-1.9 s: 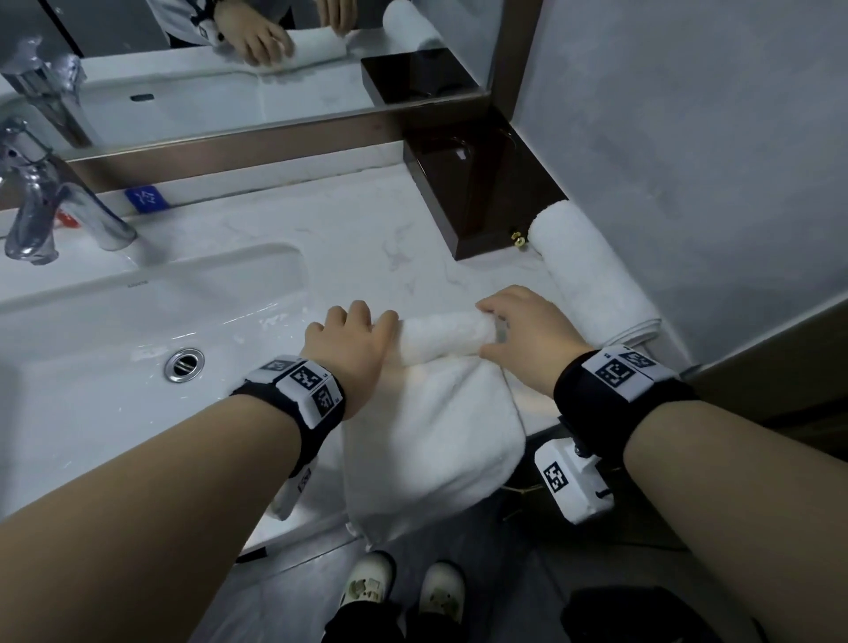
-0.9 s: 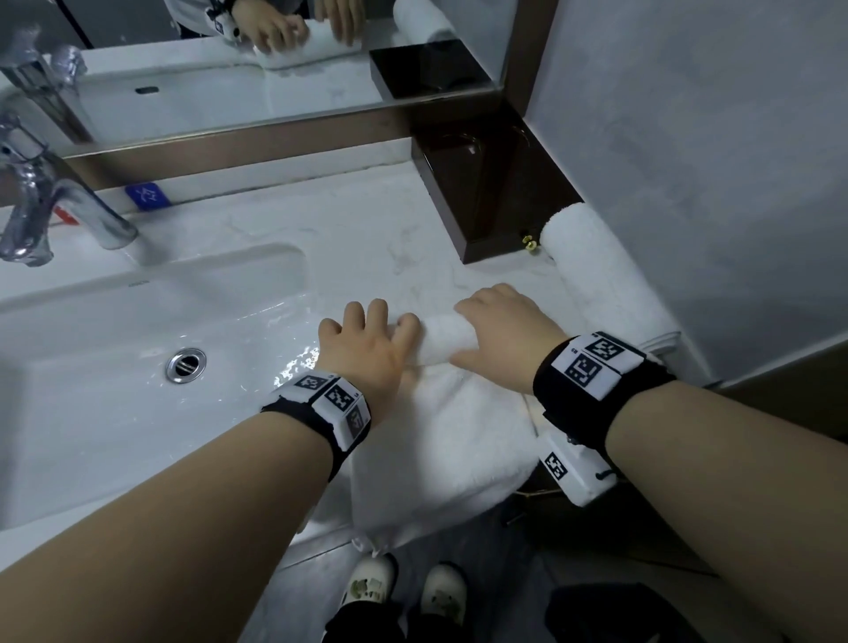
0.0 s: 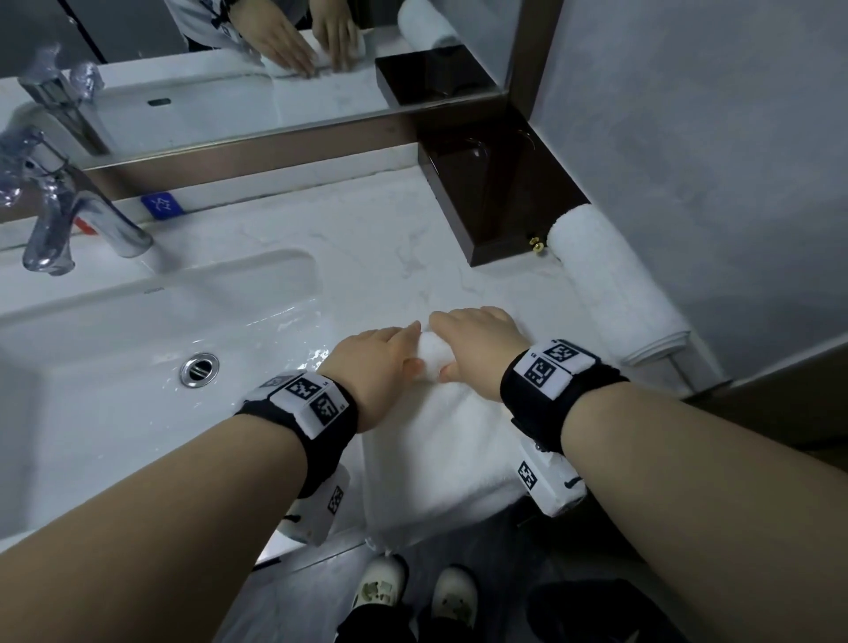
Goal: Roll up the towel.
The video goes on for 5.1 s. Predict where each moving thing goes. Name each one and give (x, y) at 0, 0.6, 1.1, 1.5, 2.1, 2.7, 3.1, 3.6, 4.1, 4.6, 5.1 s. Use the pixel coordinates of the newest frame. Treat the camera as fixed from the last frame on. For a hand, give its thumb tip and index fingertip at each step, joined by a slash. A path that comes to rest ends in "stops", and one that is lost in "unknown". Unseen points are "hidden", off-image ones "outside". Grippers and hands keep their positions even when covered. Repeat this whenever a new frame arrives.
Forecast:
white towel: (443, 427) (445, 444) (465, 442) (455, 441) (445, 447) (442, 431) (445, 426) (450, 424) (448, 428) (440, 432) (439, 435)
left hand: (421, 354)/(418, 313) (432, 380)/(425, 352) (413, 398)/(427, 374) (423, 397)/(433, 354) (427, 419)/(418, 382) (412, 381)/(410, 337) (417, 384)/(420, 324) (393, 384)/(417, 328) (400, 395)/(422, 324) (423, 371)/(418, 343) (420, 373)/(416, 345)
right hand: (432, 367)/(434, 335) (449, 385)/(439, 327) (452, 373)/(450, 336) (454, 392)/(450, 365) (459, 408)/(460, 375) (476, 382)/(457, 337) (479, 368)/(466, 339) (454, 365)/(466, 341) (435, 369)/(455, 341) (443, 384)/(452, 351) (439, 387)/(449, 341)

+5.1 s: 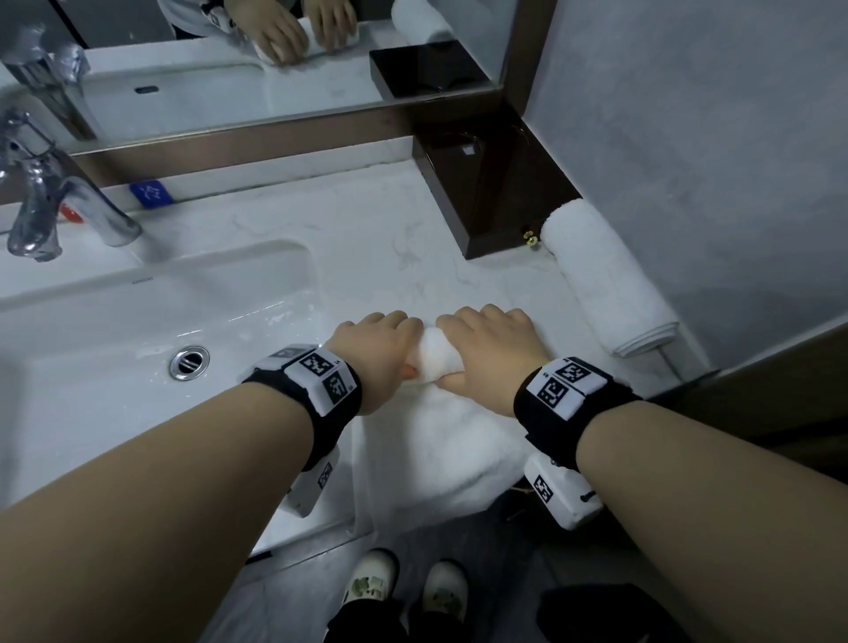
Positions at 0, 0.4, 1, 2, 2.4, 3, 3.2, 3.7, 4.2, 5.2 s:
left hand: (416, 364)/(412, 336) (399, 370)/(412, 336) (412, 351)/(416, 299) (408, 356)/(408, 299) (351, 384)/(333, 382) (372, 428)/(359, 437) (367, 426)/(361, 437) (390, 440)/(373, 447) (343, 431)/(350, 427) (345, 431)/(365, 423)
right hand: (435, 377)/(445, 332) (427, 357)/(456, 347) (431, 356)/(448, 320) (432, 358)/(440, 313) (434, 356)/(442, 314) stops

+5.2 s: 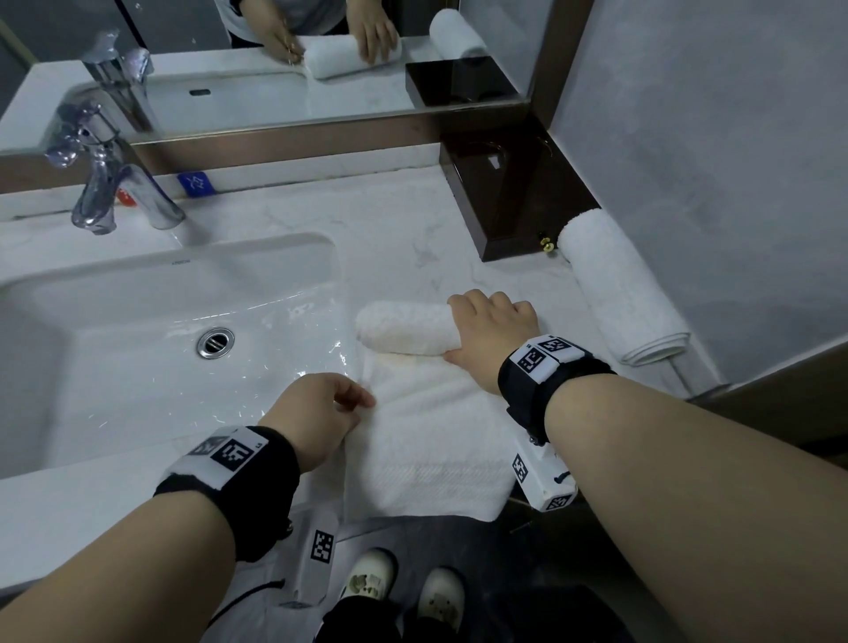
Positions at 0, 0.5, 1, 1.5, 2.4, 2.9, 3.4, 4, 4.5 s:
white towel: (431, 404) (435, 403) (434, 403) (433, 405) (430, 403) (426, 401) (438, 392) (438, 395) (437, 386)
left hand: (354, 412)/(373, 406) (373, 385)/(394, 367) (363, 389)/(382, 364) (364, 375)/(385, 357) (378, 363)/(361, 351) (389, 317)/(377, 311) (392, 303)/(369, 319) (390, 307)/(385, 312) (384, 312)/(393, 275)
right hand: (446, 346)/(454, 310) (445, 346)/(456, 308) (443, 344)/(455, 305) (444, 340)/(456, 306) (443, 345)/(458, 306) (461, 351)/(496, 298) (502, 338)/(514, 315) (506, 327)/(516, 314) (500, 297)/(514, 310)

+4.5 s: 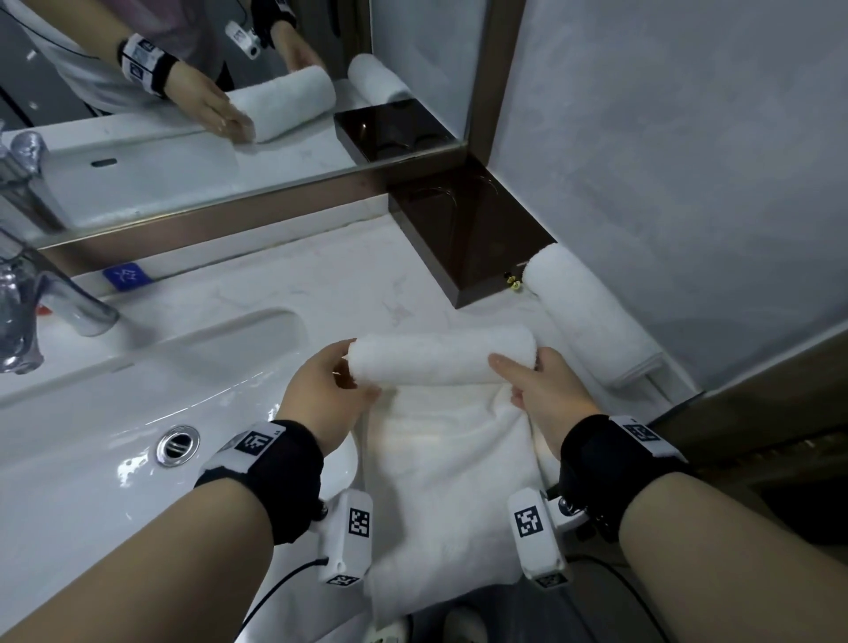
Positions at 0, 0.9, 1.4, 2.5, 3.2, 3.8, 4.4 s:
white towel: (448, 457) (452, 440) (436, 417) (448, 447) (459, 466) (453, 449) (460, 443)
left hand: (376, 389)/(379, 350) (401, 378)/(394, 325) (387, 330)/(363, 351) (411, 385)/(391, 421) (375, 369)/(374, 418) (367, 391)/(348, 379) (366, 374)/(347, 356)
right hand: (493, 355)/(503, 359) (515, 316)/(512, 331) (438, 489)/(434, 409) (445, 511)/(439, 430) (484, 401)/(478, 358) (482, 365)/(480, 317) (482, 322)/(492, 334)

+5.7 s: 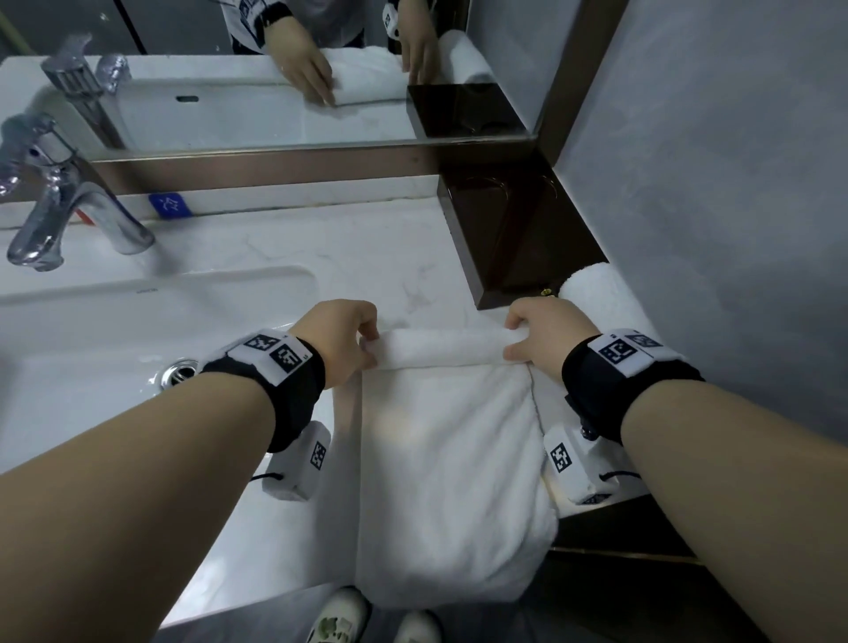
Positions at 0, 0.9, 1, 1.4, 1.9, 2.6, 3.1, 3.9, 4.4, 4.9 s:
white towel: (450, 453) (452, 462) (453, 463) (451, 474) (452, 478) (458, 491) (450, 482) (443, 466) (437, 464) (429, 470)
left hand: (371, 358)/(372, 341) (378, 374)/(384, 344) (378, 376)/(383, 357) (370, 384)/(378, 367) (414, 389)/(409, 373) (404, 420)/(433, 377) (409, 410)/(418, 375) (382, 385)/(413, 343) (391, 392)/(413, 359) (361, 393)/(376, 371)
right hand: (505, 347)/(507, 320) (501, 356)/(517, 352) (504, 359)/(512, 349) (508, 372)/(501, 353) (521, 386)/(508, 380) (504, 391)/(492, 367) (504, 412)/(504, 391) (478, 385)/(482, 356) (448, 380)/(446, 354) (453, 399)/(446, 371)

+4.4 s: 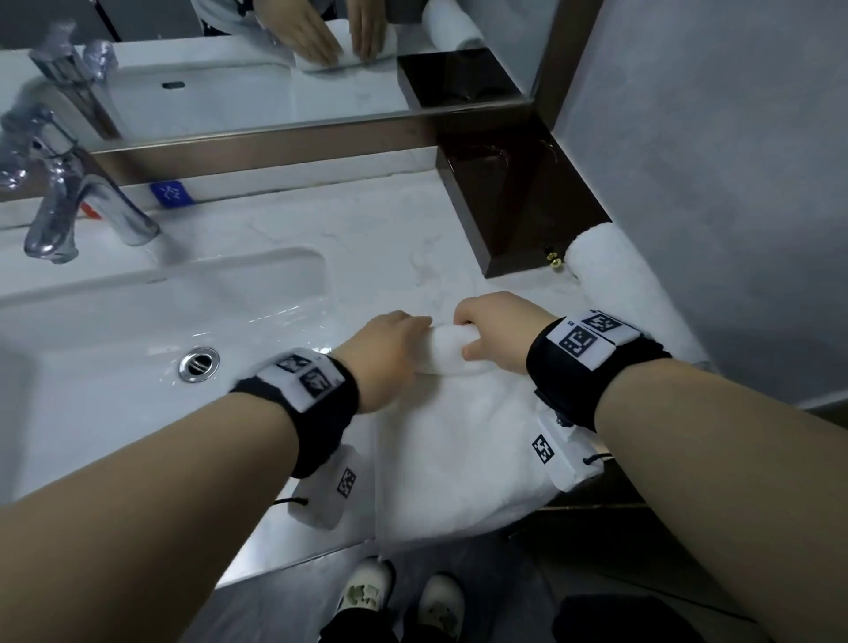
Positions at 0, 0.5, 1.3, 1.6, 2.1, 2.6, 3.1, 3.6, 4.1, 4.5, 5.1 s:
white towel: (457, 427) (451, 433) (454, 434) (452, 439) (455, 442) (450, 436) (443, 436) (444, 436) (443, 442) (439, 443) (444, 454)
left hand: (408, 361)/(426, 329) (379, 364)/(392, 343) (379, 356)/(375, 341) (394, 356)/(387, 340) (413, 382)/(397, 357) (396, 362)/(387, 340) (365, 408)/(354, 408) (387, 453)/(373, 464) (358, 456)/(356, 458) (367, 459)/(366, 446) (383, 362)/(374, 381)
right hand: (463, 347)/(458, 322) (469, 364)/(461, 338) (453, 381)/(449, 331) (436, 383)/(437, 357) (440, 389)/(436, 358) (449, 366)/(453, 336) (451, 376)/(451, 349) (453, 374)/(449, 346) (466, 382)/(449, 349) (462, 391)/(448, 346) (506, 399)/(447, 353)

